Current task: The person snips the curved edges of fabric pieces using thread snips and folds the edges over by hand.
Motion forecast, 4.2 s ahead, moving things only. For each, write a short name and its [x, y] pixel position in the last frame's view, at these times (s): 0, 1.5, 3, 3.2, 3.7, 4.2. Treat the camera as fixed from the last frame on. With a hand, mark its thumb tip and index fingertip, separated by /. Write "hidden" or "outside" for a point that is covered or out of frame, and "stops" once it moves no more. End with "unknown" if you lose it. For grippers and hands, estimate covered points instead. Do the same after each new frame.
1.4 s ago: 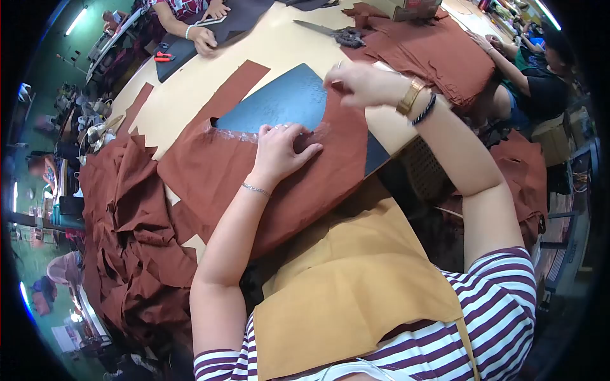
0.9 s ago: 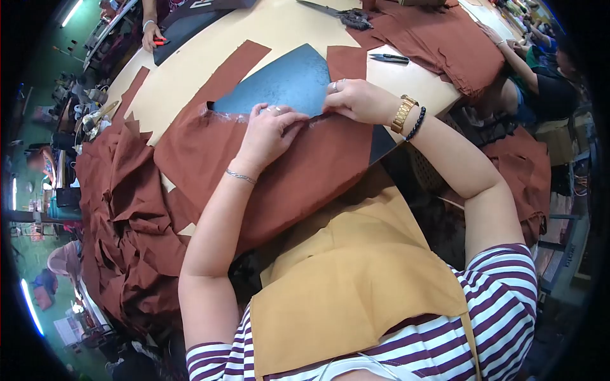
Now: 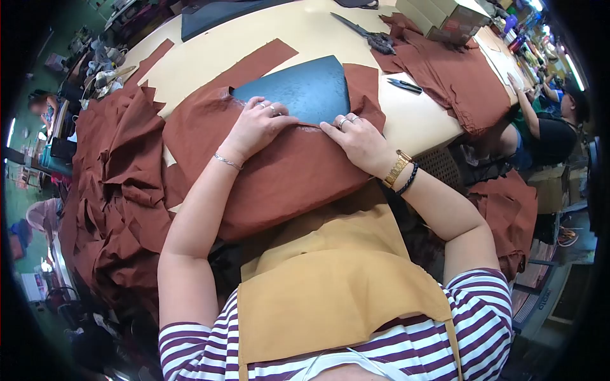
rust-brown fabric piece with curved cutout: [286, 171] [295, 151] [311, 166] [310, 166] [312, 166] [285, 189]
left hand: [282, 121]/[293, 121] [265, 196]/[242, 154] [270, 152]/[274, 143] [271, 154]/[273, 145] [271, 153]/[273, 145] [253, 167]/[253, 164]
right hand: [340, 137]/[328, 126] [347, 54]/[346, 44] [318, 113]/[296, 108] [318, 119]/[293, 112] [323, 109]/[299, 100] [296, 149]/[275, 143]

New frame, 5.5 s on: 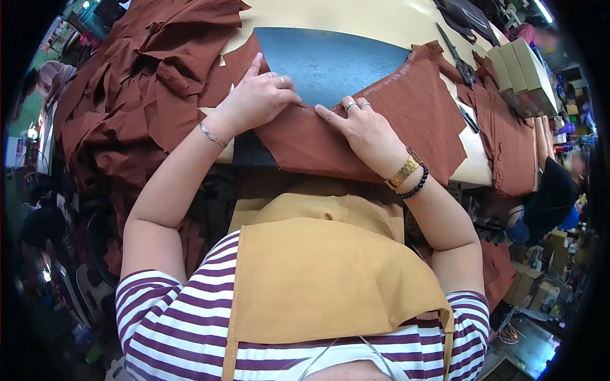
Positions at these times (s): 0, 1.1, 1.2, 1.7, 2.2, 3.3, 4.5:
rust-brown fabric piece with curved cutout: [319, 143] [334, 187] [313, 184] [98, 239] [143, 262] [140, 258] hidden
left hand: [286, 101]/[295, 100] [299, 194]/[294, 172] [275, 203]/[273, 172] [54, 315]/[49, 301] [81, 203]/[88, 209] [99, 198]/[94, 211] [311, 83]/[302, 28]
right hand: [346, 125]/[321, 107] [324, 165]/[313, 141] [331, 150]/[320, 125] [366, 101]/[363, 90] [364, 103]/[361, 93] [365, 104]/[364, 96] [452, 97]/[451, 87]

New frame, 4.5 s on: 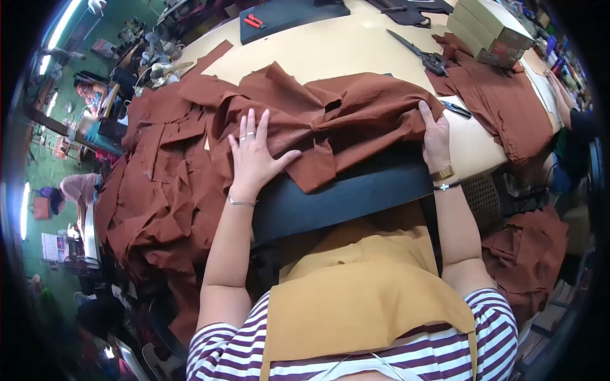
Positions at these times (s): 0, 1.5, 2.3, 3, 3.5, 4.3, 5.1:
rust-brown fabric piece with curved cutout: [329, 119] [386, 175] [290, 167] [310, 132] [308, 101] [282, 133] [290, 128]
small black thread snips: [457, 110] [457, 110] [457, 110] [457, 110] [450, 108] [380, 141] [325, 176]
left hand: [294, 153]/[265, 111] [354, 156]/[358, 142] [204, 144]/[198, 124] [291, 140]/[297, 110] [344, 94]/[344, 83] [241, 176]/[232, 169] [278, 182]/[273, 168]
right hand: [421, 102]/[417, 92] [435, 176]/[434, 132] [349, 163]/[339, 149] [439, 138]/[444, 125] [458, 113]/[458, 100] [384, 122]/[364, 124] [317, 162]/[309, 180]

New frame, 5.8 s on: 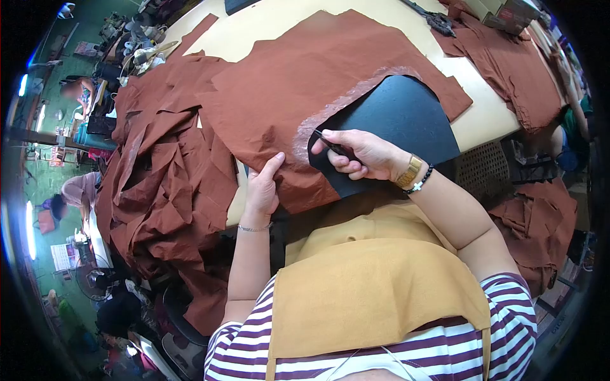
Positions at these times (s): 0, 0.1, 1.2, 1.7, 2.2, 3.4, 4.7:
rust-brown fabric piece with curved cutout: [291, 90] [288, 90] [330, 68] [313, 69] [311, 69] [309, 71] [349, 156]
small black thread snips: [334, 146] [333, 146] [422, 105] [402, 104] [399, 100] [472, 75] [482, 75]
left hand: [280, 154]/[272, 139] [280, 154]/[273, 139] [357, 108]/[360, 96] [362, 96]/[359, 94] [362, 97]/[360, 94] [331, 140]/[333, 88] [388, 119]/[371, 98]
right hand: [326, 133]/[319, 151] [324, 132]/[317, 151] [420, 93]/[403, 99] [400, 91]/[383, 102] [395, 89]/[382, 98] [472, 73]/[479, 66] [401, 92]/[386, 84]

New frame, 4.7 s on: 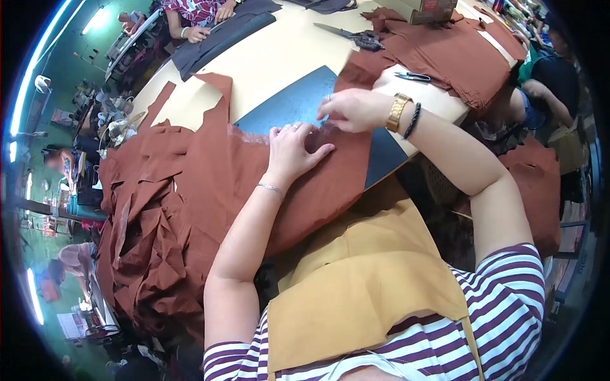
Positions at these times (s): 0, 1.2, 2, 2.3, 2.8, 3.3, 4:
rust-brown fabric piece with curved cutout: [305, 190] [301, 191] [290, 190] [291, 192] [291, 192] [303, 175] [323, 181]
left hand: [331, 149]/[313, 135] [289, 145]/[299, 141] [271, 138]/[277, 137] [270, 138]/[277, 137] [268, 141]/[269, 132] [304, 202]/[281, 167] [299, 139]/[292, 138]
right hand: [336, 122]/[321, 118] [332, 144]/[323, 136] [324, 146]/[308, 138] [310, 145]/[294, 135] [314, 157]/[310, 139] [324, 125]/[328, 103] [312, 136]/[311, 129]

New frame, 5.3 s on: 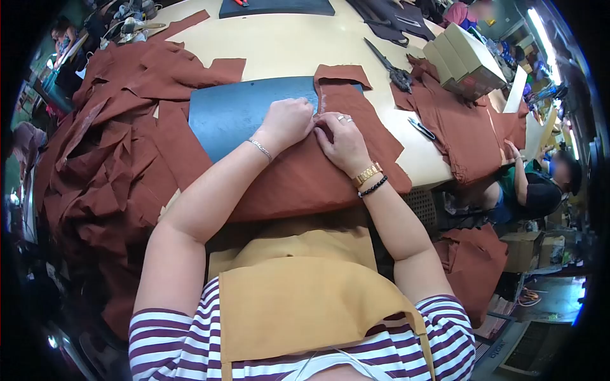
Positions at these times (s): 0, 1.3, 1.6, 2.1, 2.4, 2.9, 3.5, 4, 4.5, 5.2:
rust-brown fabric piece with curved cutout: [305, 176] [313, 180] [308, 189] [309, 184] [305, 184] [289, 185] [273, 191] [263, 192] [254, 192] [273, 194]
left hand: [311, 117]/[305, 116] [286, 152]/[287, 146] [282, 160]/[285, 152] [291, 135]/[294, 127] [277, 152]/[280, 144] [265, 158]/[269, 152] [247, 163]/[258, 158] [237, 162]/[246, 160] [226, 158]/[231, 158] [244, 234]/[241, 233]
right hand: [318, 130]/[321, 123] [313, 144]/[309, 121] [307, 170]/[300, 130] [302, 150]/[303, 118] [305, 150]/[304, 122] [297, 163]/[294, 131] [283, 176]/[279, 144] [275, 182]/[268, 154] [261, 190]/[252, 157] [279, 188]/[281, 147]

